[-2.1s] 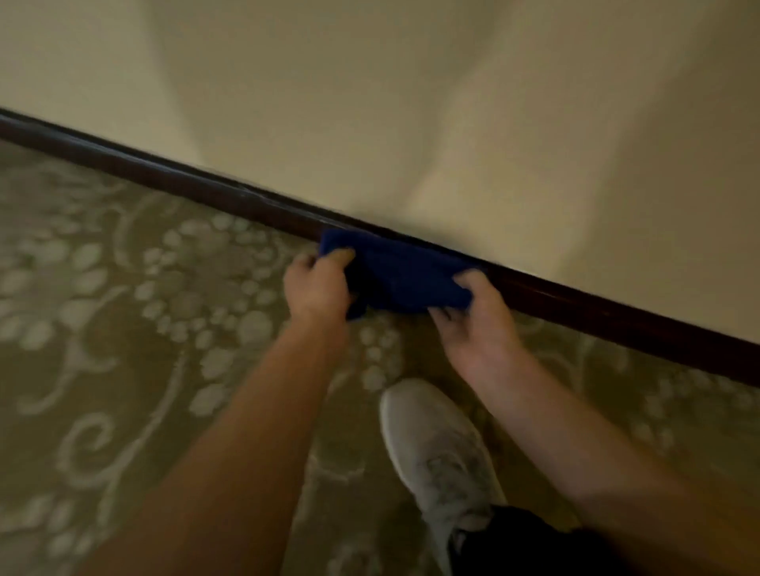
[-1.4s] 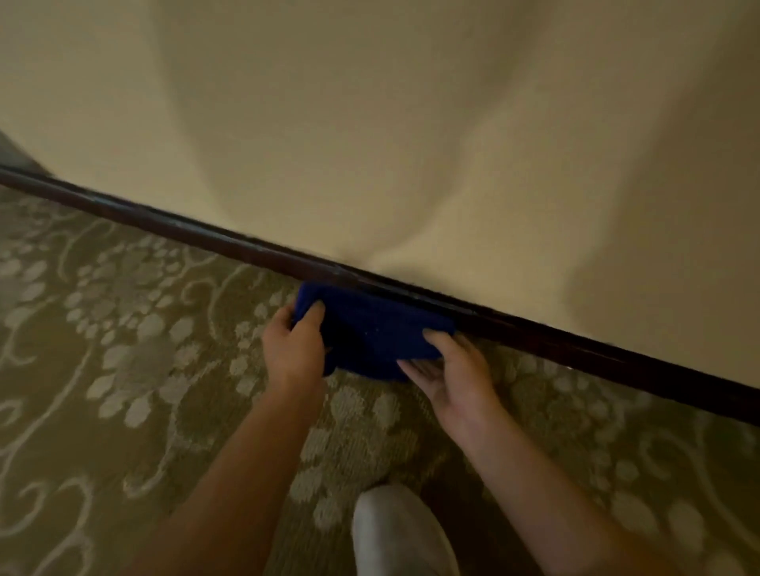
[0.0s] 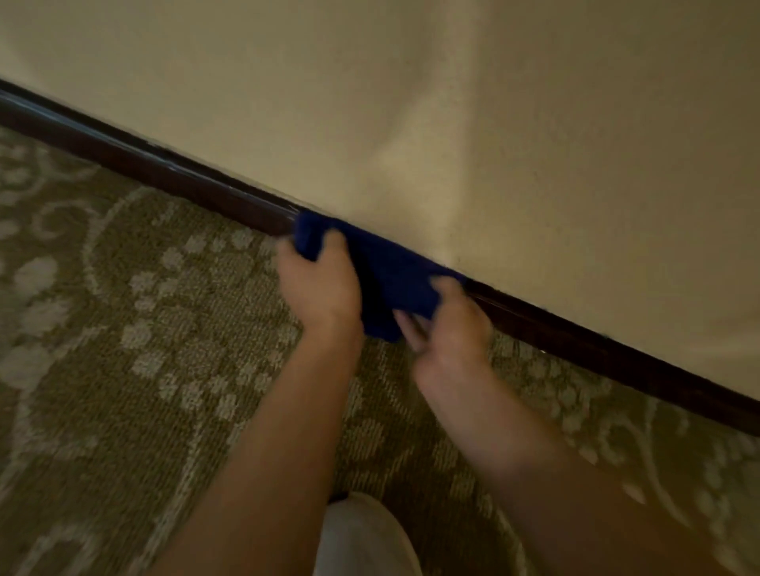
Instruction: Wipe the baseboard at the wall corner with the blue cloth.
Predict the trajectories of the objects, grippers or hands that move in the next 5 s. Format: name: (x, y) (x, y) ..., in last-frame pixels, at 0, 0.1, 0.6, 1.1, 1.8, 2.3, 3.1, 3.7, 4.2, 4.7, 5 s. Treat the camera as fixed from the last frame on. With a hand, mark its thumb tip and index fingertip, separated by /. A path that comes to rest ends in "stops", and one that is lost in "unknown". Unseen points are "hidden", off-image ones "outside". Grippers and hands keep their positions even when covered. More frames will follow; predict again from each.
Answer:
blue cloth: (380, 273) (460, 309) (389, 279) (380, 282) (169, 240) (249, 247) (232, 223) (138, 184) (116, 176) (174, 189) (63, 152)
left hand: (332, 231)/(324, 229) (419, 273)/(412, 275) (335, 246)/(332, 238) (330, 242)/(321, 241) (106, 155)/(129, 151) (194, 215)/(199, 215) (186, 195)/(189, 190) (87, 150)/(87, 151) (63, 139)/(71, 135) (127, 145)/(129, 141) (16, 106)/(12, 112)
right hand: (426, 279)/(427, 279) (511, 313)/(508, 315) (439, 280)/(445, 272) (424, 276)/(432, 271) (228, 236)/(248, 239) (302, 234)/(332, 260) (284, 214)/(278, 212) (184, 170)/(195, 181) (171, 160)/(181, 173) (226, 192)/(228, 194) (95, 143)/(96, 154)

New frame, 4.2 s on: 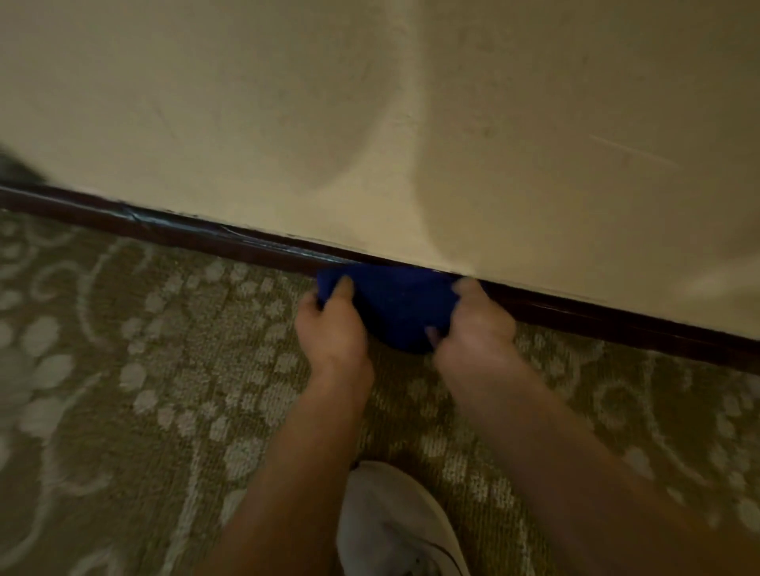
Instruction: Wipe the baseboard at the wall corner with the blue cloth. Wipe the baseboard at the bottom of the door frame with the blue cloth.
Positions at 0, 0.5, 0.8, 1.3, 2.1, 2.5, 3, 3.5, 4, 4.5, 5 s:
blue cloth: (395, 303) (467, 311) (347, 291) (545, 330) (203, 287) (234, 282) (284, 295) (270, 305) (195, 269) (236, 266) (269, 267)
left hand: (347, 280)/(345, 271) (406, 275)/(409, 271) (295, 256)/(279, 258) (490, 302)/(494, 299) (123, 233)/(129, 231) (155, 253)/(157, 246) (221, 260)/(227, 255) (209, 271)/(223, 264) (108, 224)/(124, 219) (177, 222)/(188, 229) (204, 235)/(208, 242)
right hand: (446, 281)/(447, 287) (521, 306)/(530, 310) (392, 282)/(395, 292) (607, 318)/(597, 313) (246, 306)/(255, 300) (280, 283)/(289, 274) (322, 287)/(345, 284) (322, 291)/(348, 288) (259, 263)/(284, 266) (259, 259)/(290, 260) (300, 258)/(314, 260)

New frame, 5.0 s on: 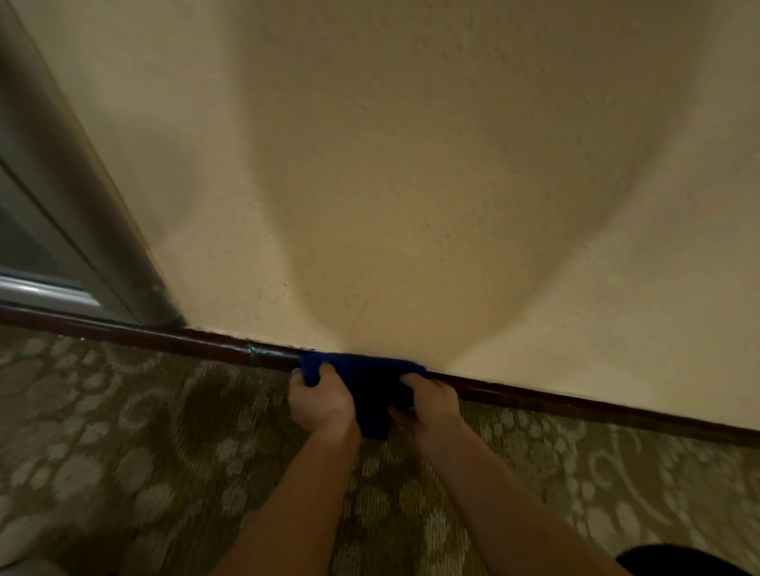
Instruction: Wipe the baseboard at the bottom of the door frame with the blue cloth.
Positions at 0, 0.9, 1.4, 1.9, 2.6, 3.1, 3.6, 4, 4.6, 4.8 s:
blue cloth: (370, 387) (321, 382) (309, 384) (340, 386) (294, 380) (278, 372) (345, 383) (436, 395) (238, 403) (206, 424)
left hand: (321, 364)/(308, 366) (276, 361)/(263, 361) (264, 379)/(257, 383) (298, 366)/(297, 369) (253, 352)/(246, 355) (237, 351)/(227, 346) (304, 373)/(302, 367) (402, 388)/(392, 380) (180, 397)/(169, 394) (140, 410)/(128, 396)
right hand: (399, 380)/(403, 379) (346, 370)/(350, 370) (344, 370)/(350, 364) (376, 370)/(386, 374) (317, 380)/(320, 377) (308, 360)/(315, 355) (375, 366)/(377, 360) (483, 386)/(491, 398) (294, 385)/(287, 381) (269, 405)/(266, 400)

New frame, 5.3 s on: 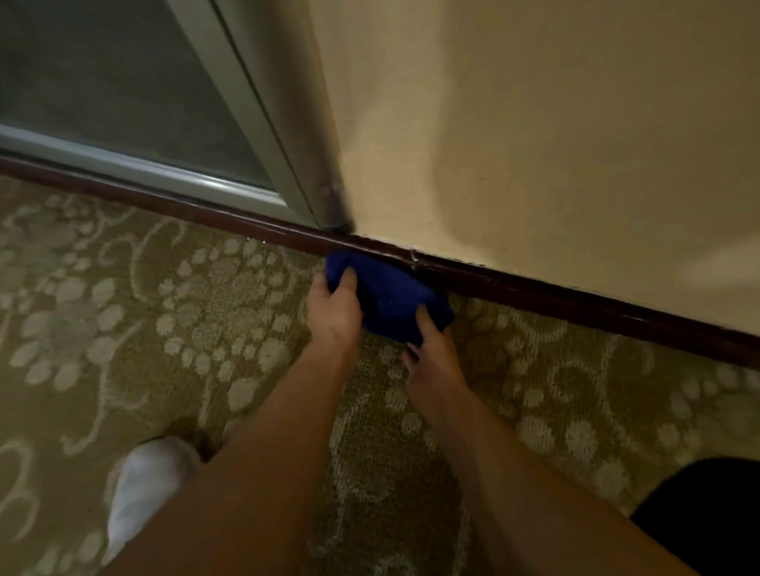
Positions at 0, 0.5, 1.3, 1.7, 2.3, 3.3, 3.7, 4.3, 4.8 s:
blue cloth: (389, 297) (396, 288) (401, 274) (422, 285) (411, 284) (341, 263) (300, 266) (220, 257) (279, 283)
left hand: (348, 270)/(350, 263) (364, 253)/(363, 250) (350, 249)/(346, 250) (374, 256)/(371, 257) (361, 258)/(364, 262) (305, 257)/(301, 249) (273, 269)/(271, 265) (161, 237)/(158, 229) (233, 281)/(235, 279)
right hand: (412, 305)/(426, 310) (415, 300)/(425, 310) (420, 274)/(434, 274) (450, 268)/(473, 279) (436, 275)/(452, 276) (366, 251)/(378, 260) (331, 243)/(346, 245) (251, 242)/(274, 251) (297, 289)/(323, 289)

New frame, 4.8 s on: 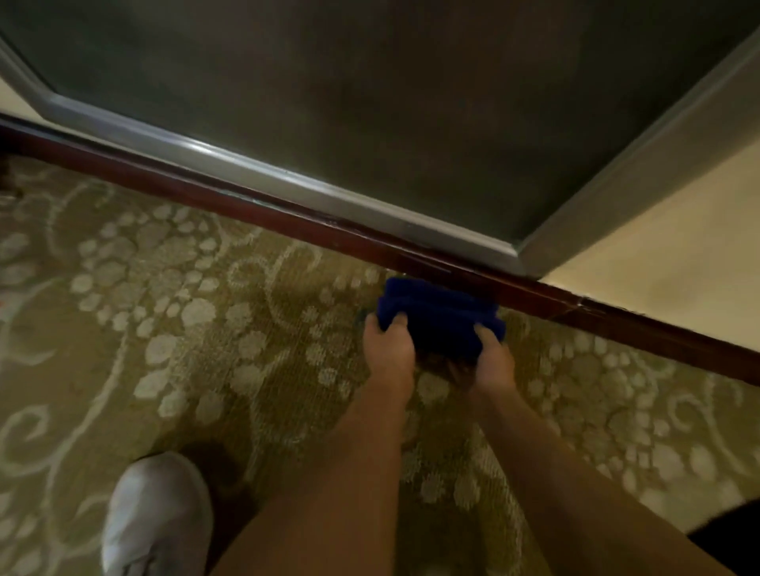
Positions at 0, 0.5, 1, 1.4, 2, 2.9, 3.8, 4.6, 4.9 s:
blue cloth: (441, 318) (427, 304) (397, 274) (441, 279) (429, 275) (379, 276) (403, 269) (451, 290) (424, 276)
left hand: (402, 315)/(381, 311) (393, 293)/(385, 296) (353, 262)/(346, 261) (397, 259)/(388, 259) (387, 253)/(380, 249) (355, 266)/(352, 271) (370, 243)/(362, 245) (420, 268)/(411, 264) (384, 244)/(383, 243)
right hand: (470, 326)/(476, 325) (452, 300)/(459, 302) (422, 272)/(450, 280) (470, 277)/(483, 279) (461, 274)/(472, 281) (416, 257)/(414, 263) (437, 263)/(443, 265) (490, 280)/(500, 289) (457, 272)/(472, 284)

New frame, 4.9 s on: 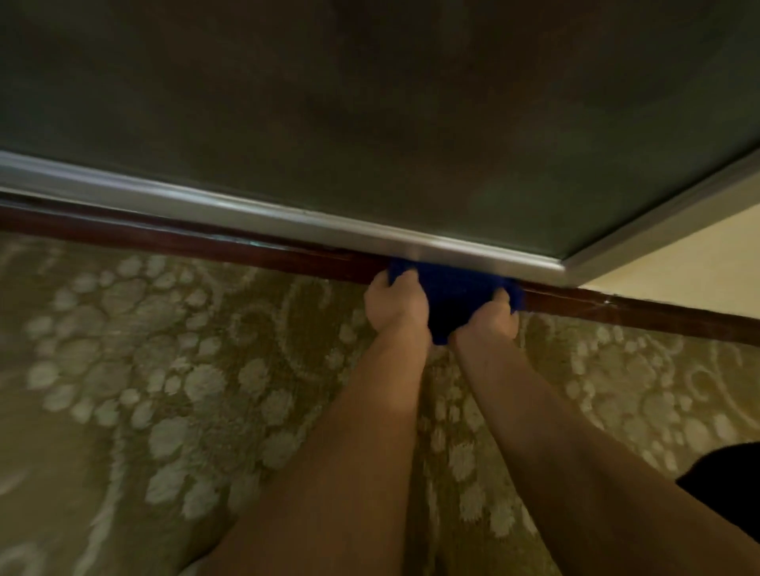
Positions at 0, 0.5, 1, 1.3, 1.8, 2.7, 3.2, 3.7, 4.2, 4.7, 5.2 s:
blue cloth: (456, 298) (303, 272) (307, 283) (240, 308) (337, 286) (228, 258) (310, 271) (264, 260) (139, 241) (123, 244) (232, 269)
left hand: (411, 271)/(404, 267) (249, 235)/(233, 236) (261, 265)/(260, 268) (178, 284)/(170, 283) (292, 264)/(280, 269) (164, 251)/(152, 258) (256, 247)/(255, 247) (202, 230)/(190, 238) (84, 211)/(80, 206) (62, 213)/(64, 211) (174, 241)/(172, 246)
right hand: (492, 290)/(502, 297) (339, 260)/(345, 265) (349, 269)/(359, 266) (292, 285)/(292, 293) (367, 287)/(373, 286) (268, 242)/(284, 247) (351, 262)/(368, 266) (292, 253)/(299, 249) (173, 234)/(175, 234) (161, 233)/(171, 235) (254, 244)/(274, 254)

